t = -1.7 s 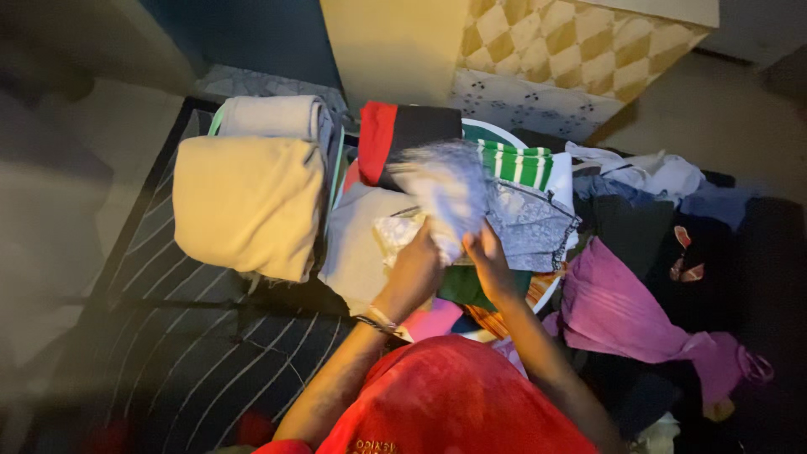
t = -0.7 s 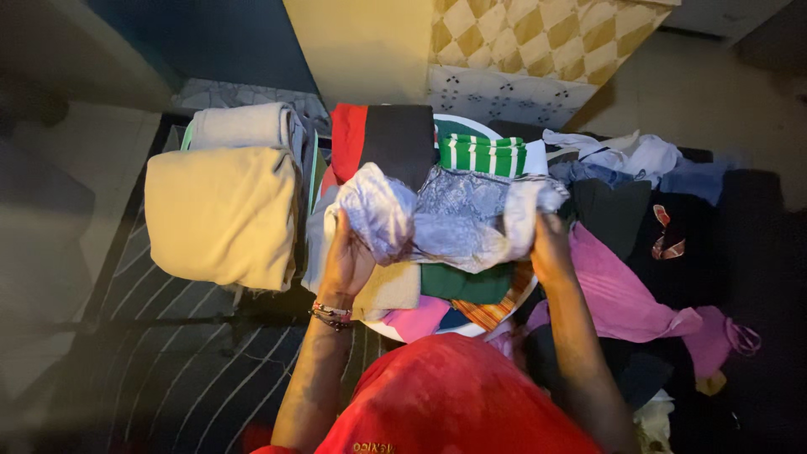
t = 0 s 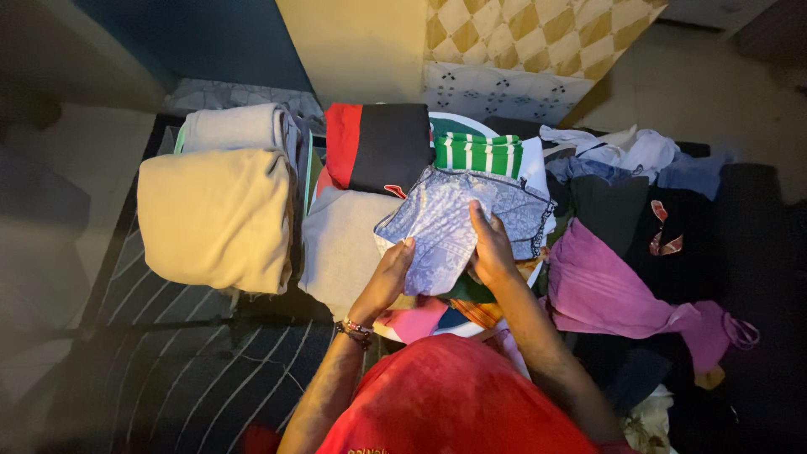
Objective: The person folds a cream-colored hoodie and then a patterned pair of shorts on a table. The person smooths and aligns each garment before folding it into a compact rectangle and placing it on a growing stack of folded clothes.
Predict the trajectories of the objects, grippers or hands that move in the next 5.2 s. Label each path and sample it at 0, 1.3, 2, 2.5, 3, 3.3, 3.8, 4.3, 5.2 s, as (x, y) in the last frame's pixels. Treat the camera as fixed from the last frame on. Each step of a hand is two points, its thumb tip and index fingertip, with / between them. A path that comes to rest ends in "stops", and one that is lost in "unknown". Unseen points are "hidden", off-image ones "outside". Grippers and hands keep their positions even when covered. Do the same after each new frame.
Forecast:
lavender floral patterned pants: (460, 221) (464, 226) (448, 223) (356, 226) (327, 215) (322, 216) (309, 213) (301, 210) (300, 221)
left hand: (413, 242)/(425, 253) (406, 231)/(411, 211) (396, 235)/(413, 225) (189, 183)/(168, 162) (114, 214)/(107, 214) (117, 219)/(71, 222) (287, 280)/(278, 247) (306, 252)/(304, 230) (226, 264)/(220, 243)
right hand: (476, 205)/(461, 199) (478, 233)/(459, 236) (446, 230)/(429, 221) (416, 211)/(409, 189) (412, 258)/(416, 237) (396, 261)/(402, 237) (353, 241)/(354, 223) (320, 227)/(334, 178) (321, 236)/(314, 203)

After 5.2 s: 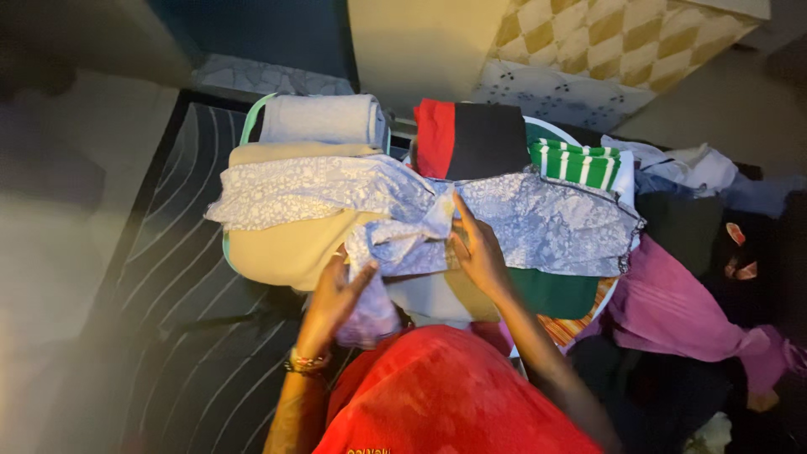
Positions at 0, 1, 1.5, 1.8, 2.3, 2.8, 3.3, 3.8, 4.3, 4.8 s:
lavender floral patterned pants: (441, 221) (432, 216) (434, 215) (433, 212) (439, 205) (436, 196) (439, 197) (440, 197) (433, 218) (438, 218)
left hand: (374, 262)/(357, 239) (311, 212)/(287, 188) (313, 193)/(313, 182) (295, 208)/(290, 198) (236, 180)/(239, 177) (200, 117)/(213, 136) (292, 206)/(299, 217) (253, 183)/(258, 190) (190, 187)/(194, 179) (215, 205)/(163, 206)
right hand: (451, 237)/(451, 203) (439, 184)/(436, 180) (449, 183)/(451, 181) (467, 180)/(467, 179) (495, 184)/(495, 181) (482, 161)/(481, 163) (432, 227)/(430, 222) (451, 219)/(459, 204) (454, 266)/(454, 264) (471, 221)/(464, 207)

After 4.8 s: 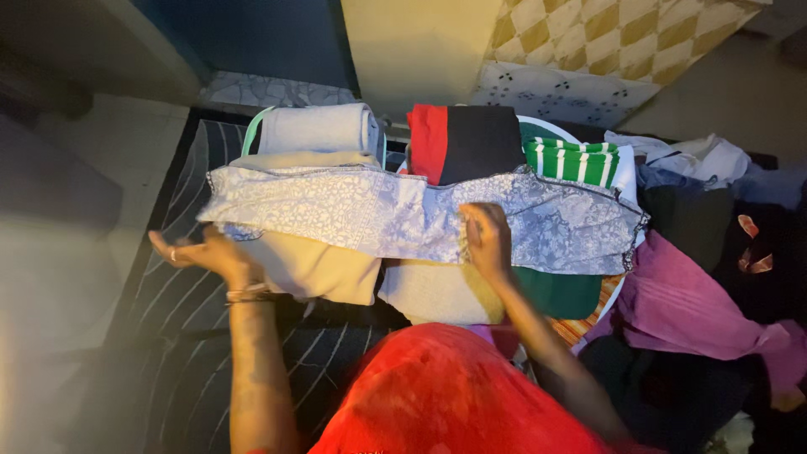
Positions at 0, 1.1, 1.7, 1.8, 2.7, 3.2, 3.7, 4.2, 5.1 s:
lavender floral patterned pants: (435, 221) (427, 217) (444, 207) (443, 208) (440, 211) (434, 212) (430, 211) (471, 209) (475, 212)
left hand: (215, 216)/(164, 220) (292, 157)/(289, 158) (265, 159)/(262, 165) (261, 164)/(255, 168) (328, 239)/(311, 205) (252, 237)/(248, 228) (197, 196)/(200, 187) (345, 203)/(337, 169) (315, 216)/(290, 202)
right hand: (469, 222)/(461, 208) (456, 188)/(450, 173) (442, 239)/(462, 199) (448, 238)/(463, 202) (361, 267)/(351, 209) (356, 243)/(337, 216) (361, 246)/(340, 217) (388, 234)/(385, 200) (362, 215)/(352, 194)

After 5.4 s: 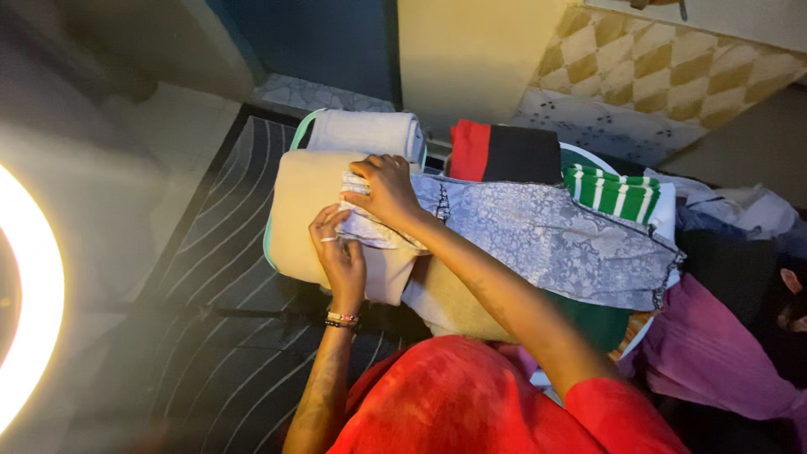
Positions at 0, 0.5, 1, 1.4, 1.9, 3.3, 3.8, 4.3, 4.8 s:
left hand: (350, 241)/(346, 213) (351, 243)/(349, 233) (353, 242)/(348, 218) (349, 242)/(346, 241) (372, 248)/(376, 235) (355, 238)/(359, 216) (344, 240)/(340, 236) (360, 242)/(354, 234) (367, 245)/(360, 236)
right hand: (348, 195)/(353, 171) (365, 164)/(373, 163) (379, 198)/(376, 168) (386, 165)/(387, 160) (438, 191)/(437, 184) (378, 225)/(361, 192) (374, 217)/(368, 180) (375, 218)/(372, 177) (377, 230)/(390, 176)

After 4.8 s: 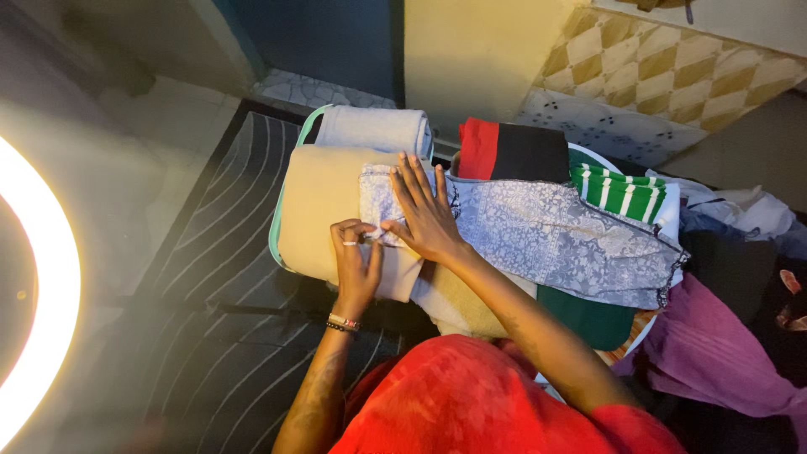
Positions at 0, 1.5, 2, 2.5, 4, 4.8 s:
lavender floral patterned pants: (520, 230) (520, 233) (532, 235) (554, 234) (567, 233) (573, 242)
left hand: (372, 241)/(366, 233) (358, 237)/(343, 203) (416, 216)/(400, 189) (459, 162)/(461, 163) (477, 131)/(479, 141) (523, 183)/(510, 181)
right hand: (382, 227)/(395, 172) (415, 251)/(396, 227) (427, 224)/(429, 198) (497, 210)/(476, 207) (492, 238)/(507, 226) (559, 230)/(532, 216)

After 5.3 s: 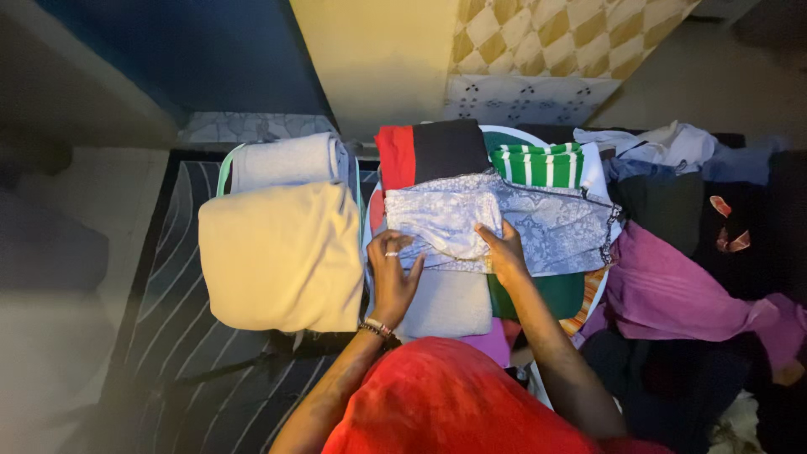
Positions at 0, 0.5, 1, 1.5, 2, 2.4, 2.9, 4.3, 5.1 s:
left hand: (422, 255)/(409, 239) (407, 264)/(405, 256) (410, 264)/(405, 253) (422, 270)/(416, 261) (427, 262)/(421, 252) (418, 264)/(415, 259) (412, 272)/(412, 261) (398, 272)/(397, 250) (389, 271)/(386, 245)
right hand: (479, 228)/(480, 219) (479, 221)/(491, 204) (450, 251)/(454, 239) (465, 231)/(463, 228) (460, 237)/(459, 232) (461, 255)/(456, 249) (459, 265)/(461, 261) (386, 215)/(387, 205) (427, 194)/(424, 180)

